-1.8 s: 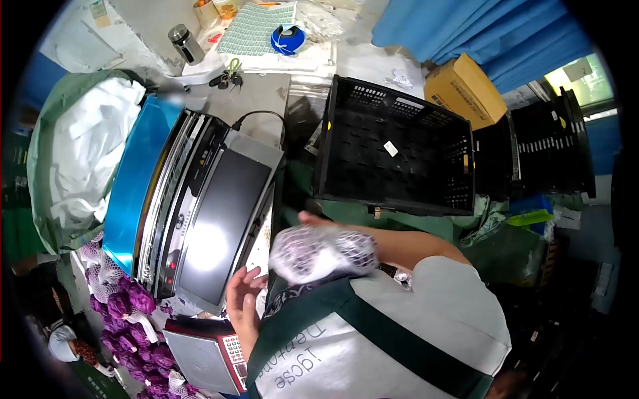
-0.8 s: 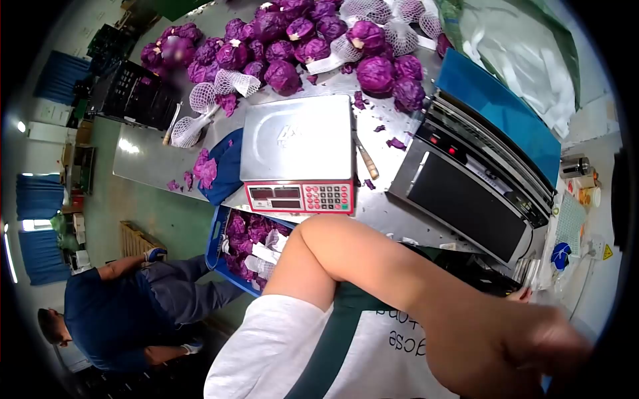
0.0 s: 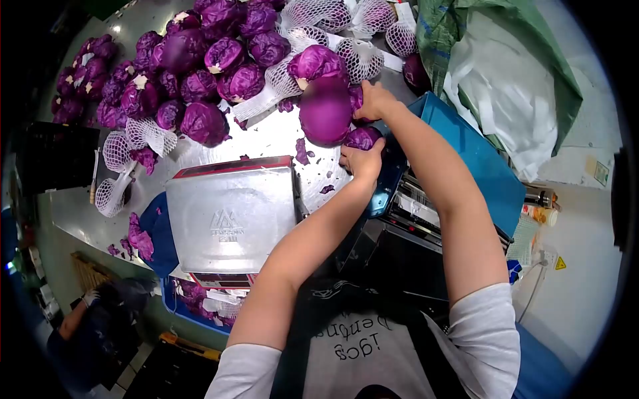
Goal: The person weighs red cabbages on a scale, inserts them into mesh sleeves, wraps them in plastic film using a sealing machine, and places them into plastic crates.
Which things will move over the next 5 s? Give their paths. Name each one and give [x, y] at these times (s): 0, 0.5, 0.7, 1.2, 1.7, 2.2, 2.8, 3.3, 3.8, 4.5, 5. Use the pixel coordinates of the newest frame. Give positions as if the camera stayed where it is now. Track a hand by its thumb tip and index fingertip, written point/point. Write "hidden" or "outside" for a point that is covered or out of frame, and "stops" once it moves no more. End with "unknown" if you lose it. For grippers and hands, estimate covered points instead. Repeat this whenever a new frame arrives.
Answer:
red cabbage: [362, 140] [266, 265] [231, 315] [249, 353] [266, 360] [268, 358] [281, 358] [279, 357] [286, 338] [251, 331] [208, 256]
red cabbage: [354, 98] [293, 186] [248, 232] stops
left hand: [378, 140]/[348, 143] [295, 283]/[229, 252] [258, 323]/[203, 310] [257, 365]/[229, 355] [259, 370]/[244, 370] [256, 381]/[231, 371] [224, 369]/[231, 374] [277, 374]/[259, 364] [219, 362]/[214, 364] [270, 364]/[226, 331] [220, 285]/[182, 245]
right hand: [352, 117]/[365, 87] [293, 228]/[295, 152] [255, 265]/[233, 224] [255, 374]/[233, 330] [275, 380]/[255, 346] [274, 380]/[255, 345] [287, 383]/[265, 347] [285, 387]/[261, 350] [284, 368]/[271, 326] [282, 339]/[260, 324] [453, 266]/[449, 248]

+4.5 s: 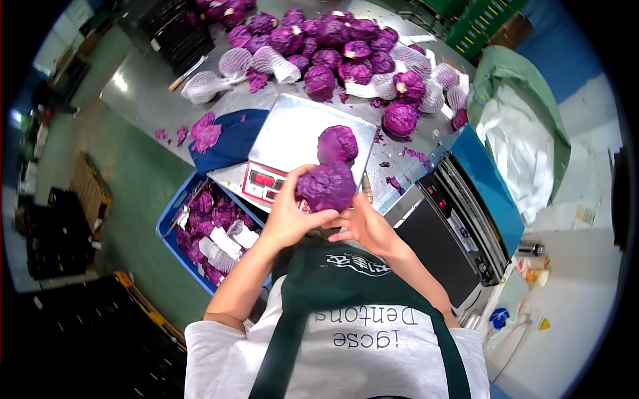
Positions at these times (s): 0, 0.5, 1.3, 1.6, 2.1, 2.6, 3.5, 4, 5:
red cabbage: [326, 188] [301, 140] [304, 131] [304, 131] [304, 131] [304, 131] [304, 131] [304, 131] [302, 174]
red cabbage: [337, 146] [337, 146] [337, 146] [337, 146] [337, 146] [337, 146] [337, 146] [337, 146] [346, 183]
white foam mesh sleeve: hidden hidden [510, 122] [577, 165] [463, 188] [512, 214] [431, 249] [405, 202] [326, 180]
left hand: [335, 216]/[313, 168] [307, 156]/[296, 115] [295, 141]/[269, 117] [313, 157]/[285, 122] [434, 220]/[438, 197] [408, 191]/[415, 175] [383, 174]/[395, 180] [378, 199]/[394, 209] [289, 155]/[296, 163]
right hand: [360, 193]/[330, 194] [478, 202]/[474, 194] [509, 129]/[511, 111] [563, 192]/[576, 167] [458, 185]/[465, 168] [478, 157]/[469, 153] [424, 193]/[403, 190] [447, 182]/[433, 171] [369, 169]/[353, 170]

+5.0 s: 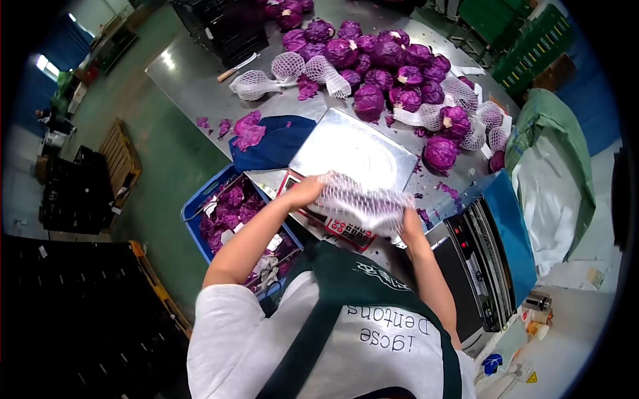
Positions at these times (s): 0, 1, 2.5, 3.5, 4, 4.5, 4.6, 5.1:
red cabbage: [339, 194] [345, 164] [531, 241] [569, 257] [537, 242] [515, 302] [486, 304] [449, 293]
red cabbage: [379, 209] [378, 174] [516, 258] [561, 274] [527, 262] [493, 315] [463, 321] [424, 314]
white foam mesh sleeve: [361, 203] [362, 172] [523, 250] [565, 265] [531, 252] [504, 308] [475, 312] [436, 304]
clear plastic film: hidden hidden hidden hidden [521, 248] [491, 294] [464, 300] [441, 305]
left hand: [330, 173]/[335, 180] [315, 168]/[343, 172] [541, 232]/[536, 229] [567, 241]/[561, 249] [511, 255]/[541, 224] [513, 295]/[486, 297] [491, 294]/[462, 302] [422, 282]/[409, 296]
right hand: [404, 200]/[388, 197] [384, 203]/[368, 203] [528, 265]/[519, 265] [559, 330]/[555, 328] [515, 268]/[537, 246] [512, 312]/[493, 306] [489, 319]/[461, 317] [438, 335]/[429, 333]

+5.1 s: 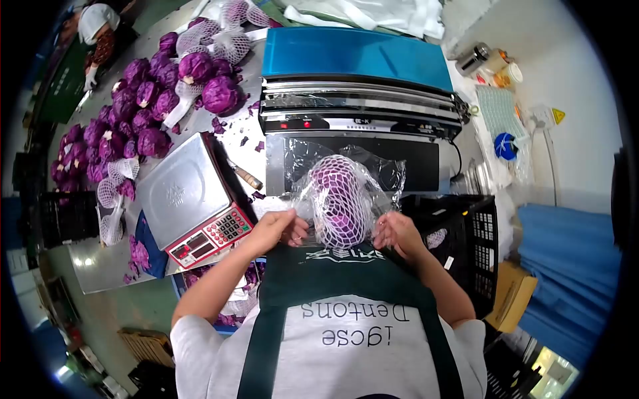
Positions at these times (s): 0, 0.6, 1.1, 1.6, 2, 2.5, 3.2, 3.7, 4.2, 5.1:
red cabbage: [335, 180] [330, 193] [355, 217] [319, 286] [349, 283] [452, 276] hidden hidden hidden hidden
red cabbage: [340, 221] [337, 229] [361, 246] [374, 287] [382, 306] [462, 256] hidden hidden hidden hidden
white foam mesh sleeve: [338, 201] [334, 213] [358, 231] [345, 286] [365, 294] [457, 266] hidden hidden hidden hidden
clear plastic film: [347, 195] [343, 205] [366, 226] [347, 280] [374, 293] [454, 266] hidden hidden hidden hidden
red cabbage with white stem: [195, 68] [195, 68] [195, 68] [195, 68] [195, 68] [195, 68] [195, 68] [198, 63] [184, 116] [193, 117]
left hand: [292, 209]/[304, 228] [267, 203]/[267, 218] [385, 207]/[398, 212] [346, 281]/[357, 264] [365, 315]/[395, 269] [436, 255]/[445, 239] [213, 144]/[197, 127] [204, 63]/[176, 56] [184, 116]/[166, 103] [155, 66]/[161, 53]
right hand: [388, 214]/[378, 222] [412, 210]/[409, 220] [440, 206]/[431, 220] [334, 217]/[337, 215] [352, 263]/[348, 257] [475, 268]/[461, 254] [468, 143]/[472, 135] [298, 10]/[297, 8] [219, 52]/[222, 30] [168, 86]/[168, 62]

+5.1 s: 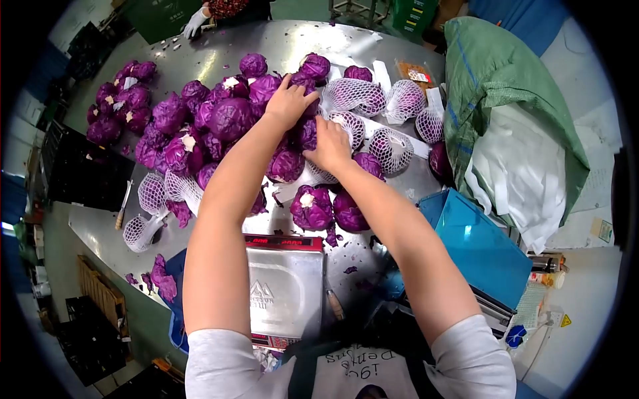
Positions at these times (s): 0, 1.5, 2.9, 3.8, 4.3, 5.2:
small ruffled red cabbage: [302, 86] [248, 303] stops
small red cabbage: [310, 133] [273, 329] [367, 271] stops
large dark red cabbage: [232, 118] [232, 118] [232, 118] [310, 86] [367, 130] [367, 130]
left hand: [300, 106]/[316, 94] [186, 354]/[157, 344] [264, 165]/[257, 144] [291, 107]/[269, 76] [273, 125]/[271, 115] [237, 103]/[218, 83]
right hand: [306, 152]/[321, 119] [277, 348]/[276, 323] [291, 283]/[290, 262] stops

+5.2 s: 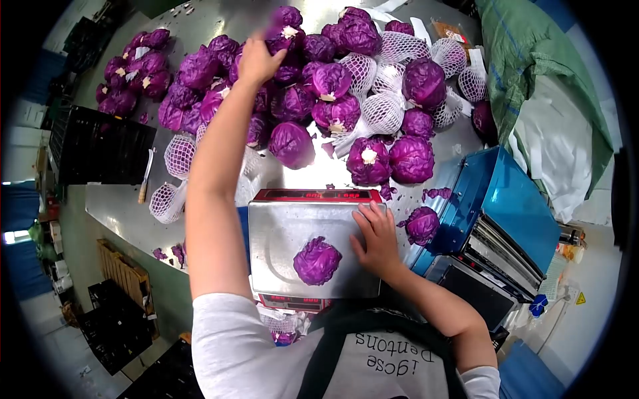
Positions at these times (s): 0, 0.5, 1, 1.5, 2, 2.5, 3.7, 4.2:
large red cabbage: [246, 68] [315, 86] [361, 267] [367, 282] [359, 274] stops
white foam mesh sleeve: hidden hidden hidden hidden hidden [548, 282] [417, 373] [427, 348]
left hand: [283, 49]/[260, 29] [300, 65]/[305, 72] [322, 262]/[314, 237] [297, 268]/[276, 248] [317, 343]/[294, 337] [310, 345]/[294, 333] [390, 353]/[392, 352] [391, 344]/[406, 339]

